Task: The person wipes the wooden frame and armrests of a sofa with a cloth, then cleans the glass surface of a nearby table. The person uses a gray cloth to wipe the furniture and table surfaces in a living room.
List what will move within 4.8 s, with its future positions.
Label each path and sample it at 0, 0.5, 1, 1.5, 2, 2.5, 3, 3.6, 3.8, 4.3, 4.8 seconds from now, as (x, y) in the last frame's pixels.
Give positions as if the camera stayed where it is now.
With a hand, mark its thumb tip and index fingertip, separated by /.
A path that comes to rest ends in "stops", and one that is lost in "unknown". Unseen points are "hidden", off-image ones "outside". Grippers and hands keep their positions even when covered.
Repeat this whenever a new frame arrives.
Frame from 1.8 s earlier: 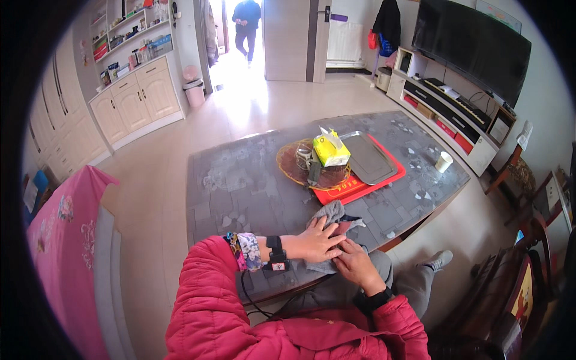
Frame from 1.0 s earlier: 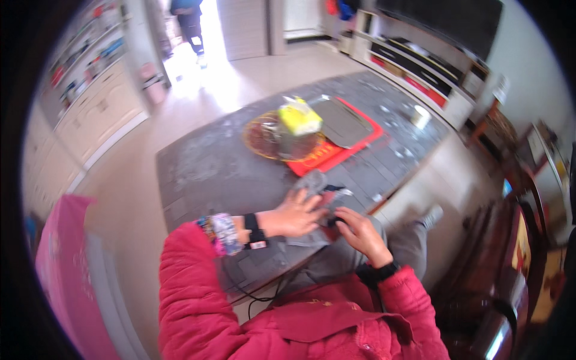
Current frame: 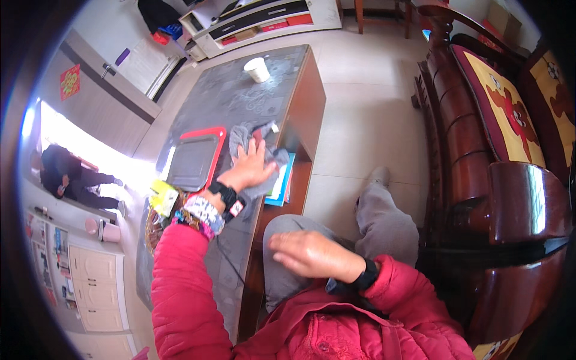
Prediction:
gray cloth: (256, 155) (270, 118) (300, 145) (305, 161) (307, 178) (300, 205) (292, 216) (293, 215) (313, 199) (312, 141) (258, 164)
left hand: (274, 167)/(261, 143) (284, 124)/(275, 105) (301, 149)/(303, 146) (305, 165)/(302, 157) (311, 180)/(304, 168) (304, 212)/(300, 201) (287, 215)/(277, 214) (294, 216)/(290, 216) (312, 195)/(309, 193) (305, 127)/(311, 113) (265, 157)/(258, 141)
right hand: (279, 259)/(274, 247) (281, 258)/(277, 246) (338, 218)/(330, 207) (377, 211)/(365, 207) (369, 221)/(359, 211) (355, 216)/(346, 211) (362, 217)/(354, 212) (343, 216)/(341, 211) (343, 208)/(343, 204) (297, 237)/(294, 228) (293, 185)/(310, 172)

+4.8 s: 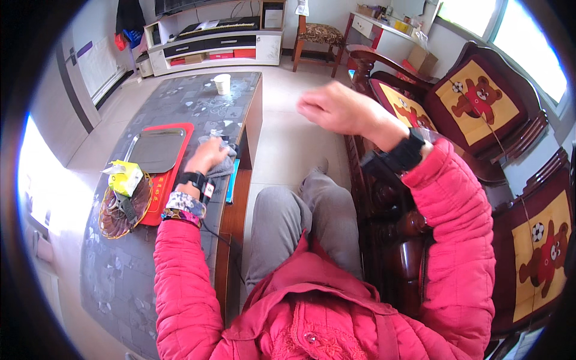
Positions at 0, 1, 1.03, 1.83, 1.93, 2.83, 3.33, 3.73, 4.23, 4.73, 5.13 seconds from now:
gray cloth: (219, 157) (230, 141) (231, 142) (225, 149) (226, 153) (318, 131) (361, 195) (360, 189) (352, 153) (349, 165) (348, 205)
left hand: (227, 149)/(220, 138) (231, 152)/(231, 141) (230, 152)/(230, 142) (223, 151)/(228, 140) (222, 145)/(229, 139) (315, 123)/(321, 117) (361, 188)/(367, 189) (355, 194)/(358, 191) (350, 158)/(346, 152) (340, 145)/(338, 144) (348, 160)/(349, 163)
right hand: (303, 111)/(305, 113) (388, 105)/(382, 110) (388, 104)/(383, 108) (378, 95)/(374, 102) (375, 91)/(369, 95) (320, 137)/(336, 126) (360, 196)/(365, 187) (360, 199)/(364, 188) (354, 161)/(358, 152) (354, 172)/(351, 169) (358, 207)/(358, 209)

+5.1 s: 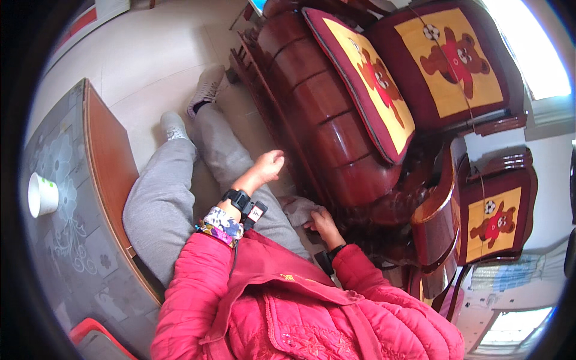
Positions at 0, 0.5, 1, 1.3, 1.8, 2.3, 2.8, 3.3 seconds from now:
gray cloth: (299, 210) (295, 189) (264, 127) (246, 92) (274, 158) (313, 202) (316, 155) (360, 167)
left hand: (284, 158)/(281, 152) (268, 145)/(269, 142) (260, 141)/(262, 139) (250, 132)/(253, 130) (249, 133)/(251, 130) (257, 137)/(258, 132) (268, 142)/(270, 137) (342, 188)/(354, 173)
right hand: (314, 211)/(312, 209) (298, 196)/(301, 190) (265, 135)/(271, 128) (247, 95)/(252, 92) (280, 162)/(282, 157) (334, 204)/(327, 192) (346, 166)/(337, 150) (374, 186)/(369, 172)

